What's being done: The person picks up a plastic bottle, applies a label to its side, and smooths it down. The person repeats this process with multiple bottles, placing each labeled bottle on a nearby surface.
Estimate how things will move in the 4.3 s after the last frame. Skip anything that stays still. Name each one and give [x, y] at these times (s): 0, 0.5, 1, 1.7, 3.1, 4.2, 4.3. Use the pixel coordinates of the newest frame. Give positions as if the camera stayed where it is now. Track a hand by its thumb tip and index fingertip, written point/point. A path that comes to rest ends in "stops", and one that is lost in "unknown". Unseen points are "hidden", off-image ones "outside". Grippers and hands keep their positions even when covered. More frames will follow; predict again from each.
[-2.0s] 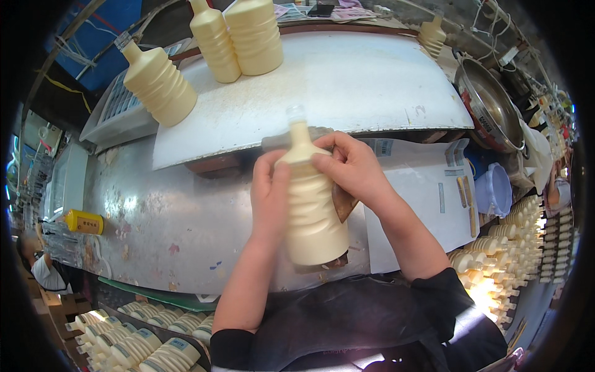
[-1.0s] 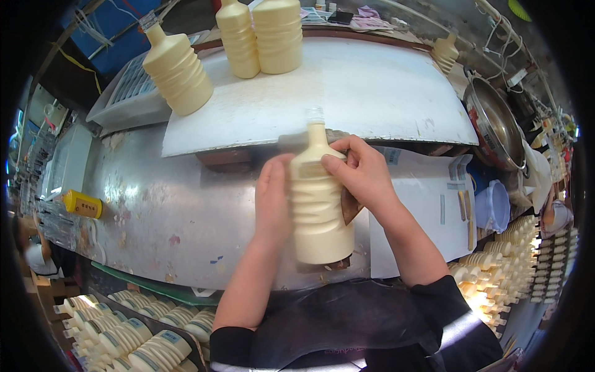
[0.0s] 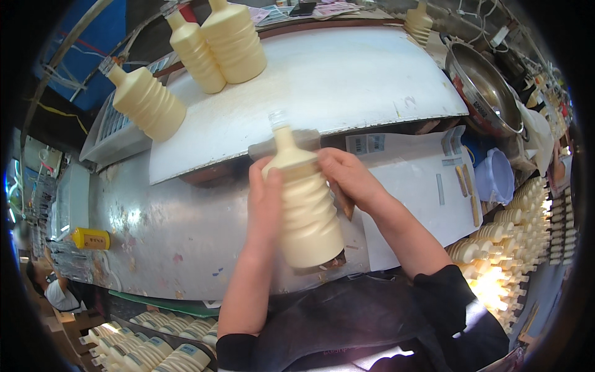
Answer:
brown scraper card: [344, 200] [341, 203] [342, 203] [344, 162] [303, 148] [294, 192] [291, 199]
left hand: [267, 167]/[277, 160] [266, 167]/[279, 161] [266, 168]/[276, 162] [252, 172]/[265, 161] [300, 176]/[272, 156] [266, 175]/[272, 161] [266, 175]/[272, 160]
right hand: [319, 151]/[310, 160] [309, 157]/[300, 166] [309, 157]/[301, 164] [339, 141]/[328, 137] [312, 148]/[309, 126] [320, 195]/[315, 191] [315, 204]/[306, 202]

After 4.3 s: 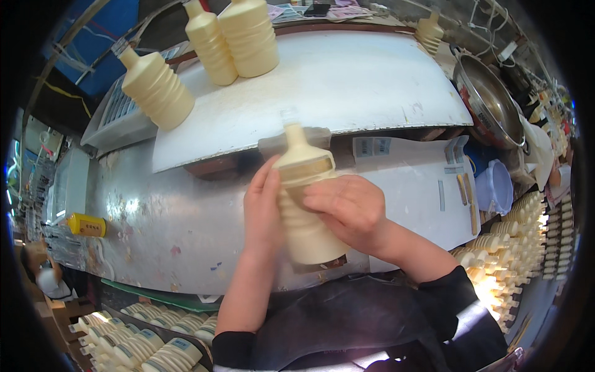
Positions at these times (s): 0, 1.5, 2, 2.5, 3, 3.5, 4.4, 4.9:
brown scraper card: [298, 194] [278, 138] [340, 138] [279, 132] [320, 133] [340, 136] [321, 141] [299, 190]
left hand: [273, 170]/[279, 156] [243, 173]/[281, 158] [275, 169]/[286, 162] [267, 171]/[280, 161] [284, 163]/[295, 164] [261, 170]/[266, 160] [269, 165]/[293, 160] [269, 170]/[293, 166]
right hand: [321, 201]/[314, 199] [292, 149]/[284, 119] [347, 138]/[348, 113] [285, 140]/[287, 120] [327, 136]/[330, 109] [342, 140]/[343, 113] [331, 145]/[332, 120] [317, 200]/[307, 189]

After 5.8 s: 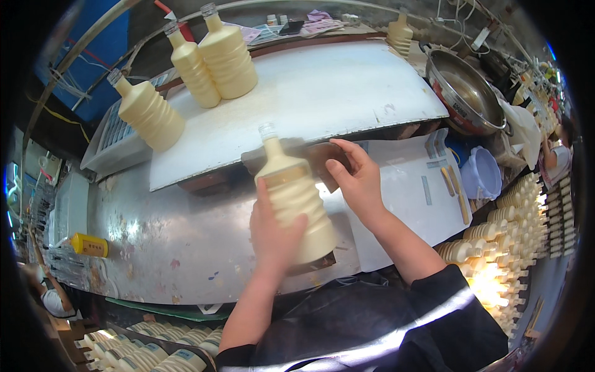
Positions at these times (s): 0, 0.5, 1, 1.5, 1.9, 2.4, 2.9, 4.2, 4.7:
cream ribbed bottle: [294, 203] [282, 187] [297, 210] [292, 204] [293, 206] [293, 205] stops
brown scraper card: [324, 163] [307, 165] [288, 168] [374, 199] [382, 234] [431, 227] [413, 186] [402, 261] hidden
grey-blue label with gold emblem: hidden hidden hidden hidden hidden hidden hidden [393, 202] [398, 243]
left hand: [302, 214]/[258, 178] [291, 207]/[265, 193] [296, 213]/[257, 179] [295, 227]/[257, 197] [298, 236]/[257, 204] [290, 236]/[253, 202] [287, 234]/[252, 203] [290, 230]/[251, 204] [298, 255]/[287, 243]
right hand: [330, 160]/[331, 141] [265, 219]/[260, 209] [297, 171]/[298, 152] [371, 172]/[368, 168] [379, 211]/[377, 200] [437, 203]/[440, 191] [421, 170]/[422, 165] [400, 239]/[399, 222] [398, 264]/[396, 254]

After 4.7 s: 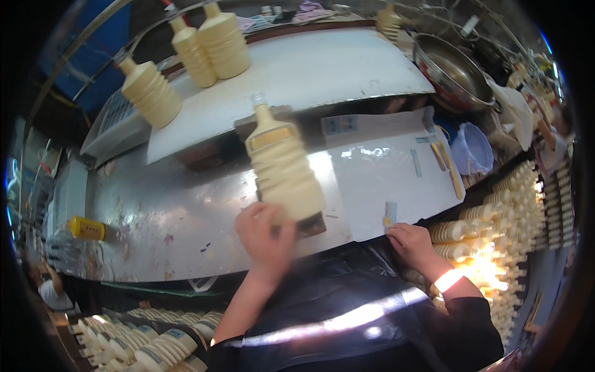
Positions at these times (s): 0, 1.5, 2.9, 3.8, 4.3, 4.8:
brown scraper card: hidden [337, 256] [338, 229] stops
grey-blue label with gold emblem: [390, 215] [293, 229] [296, 204] stops
left hand: [287, 221]/[275, 208] [278, 227]/[279, 219] [278, 203]/[262, 193] [275, 204]/[262, 191] stops
right hand: [390, 237]/[388, 226] [305, 230]/[303, 226] [310, 198]/[310, 186] [310, 199]/[310, 184] [314, 197]/[311, 186] [311, 196]/[311, 181]

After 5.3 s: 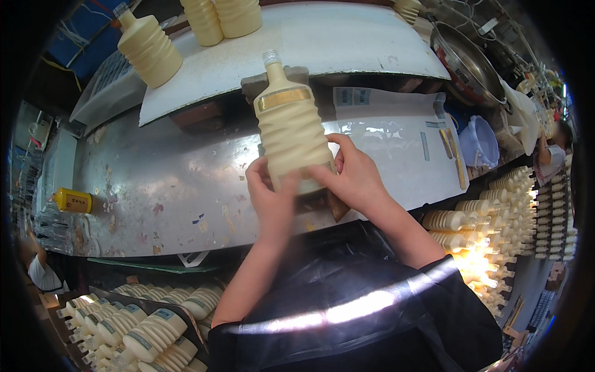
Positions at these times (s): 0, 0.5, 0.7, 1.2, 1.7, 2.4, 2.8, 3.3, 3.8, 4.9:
brown scraper card: [338, 205] [338, 205] [339, 205] [341, 205] [354, 199] [351, 205] [350, 206] [348, 207] [350, 168] [347, 172]
left hand: [292, 171]/[268, 159] [292, 171]/[268, 160] [289, 170]/[266, 159] [290, 171]/[267, 159] [270, 176]/[263, 159] [274, 179]/[268, 161] [274, 177]/[270, 161] [282, 175]/[269, 161] [282, 176]/[268, 159] [278, 171]/[264, 151]
right hand: [311, 170]/[329, 138] [310, 169]/[329, 139] [313, 166]/[328, 141] [314, 168]/[327, 140] [326, 156]/[324, 135] [326, 164]/[326, 141] [324, 166]/[327, 141] [322, 169]/[328, 143] [354, 143]/[340, 146] [353, 160]/[351, 148]

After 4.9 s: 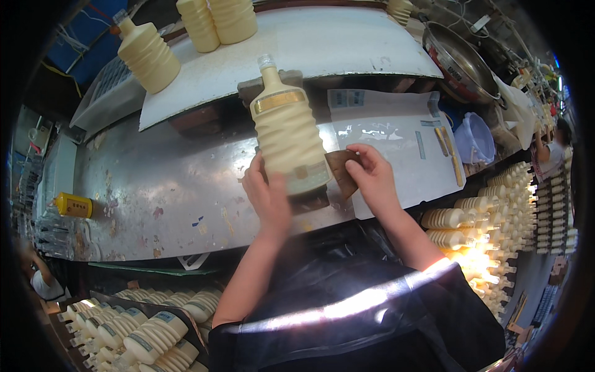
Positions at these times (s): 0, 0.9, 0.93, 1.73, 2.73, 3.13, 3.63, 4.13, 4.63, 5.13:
brown scraper card: [343, 172] [348, 202] [348, 202] [358, 192] [347, 206] [343, 206] [322, 153] [302, 206] [307, 178] [317, 177]
grey-blue label with gold emblem: [301, 173] [303, 171] [304, 171] [318, 170] [298, 175] [299, 174] [302, 173] [312, 172] [318, 166] hidden
left hand: [276, 172]/[262, 153] [273, 179]/[265, 156] [276, 179]/[265, 156] [308, 189]/[276, 157] [277, 183]/[258, 158] [271, 177]/[259, 157] [284, 180]/[262, 155] [301, 188]/[272, 157] [301, 186]/[278, 156] [303, 191]/[273, 159]
right hand: [349, 160]/[346, 148] [322, 168]/[319, 153] [322, 168]/[319, 153] [347, 148]/[323, 162] [325, 169]/[317, 156] [322, 171]/[317, 156] [331, 167]/[325, 152] [320, 213]/[303, 204] [318, 209]/[302, 193] [320, 181]/[326, 164]

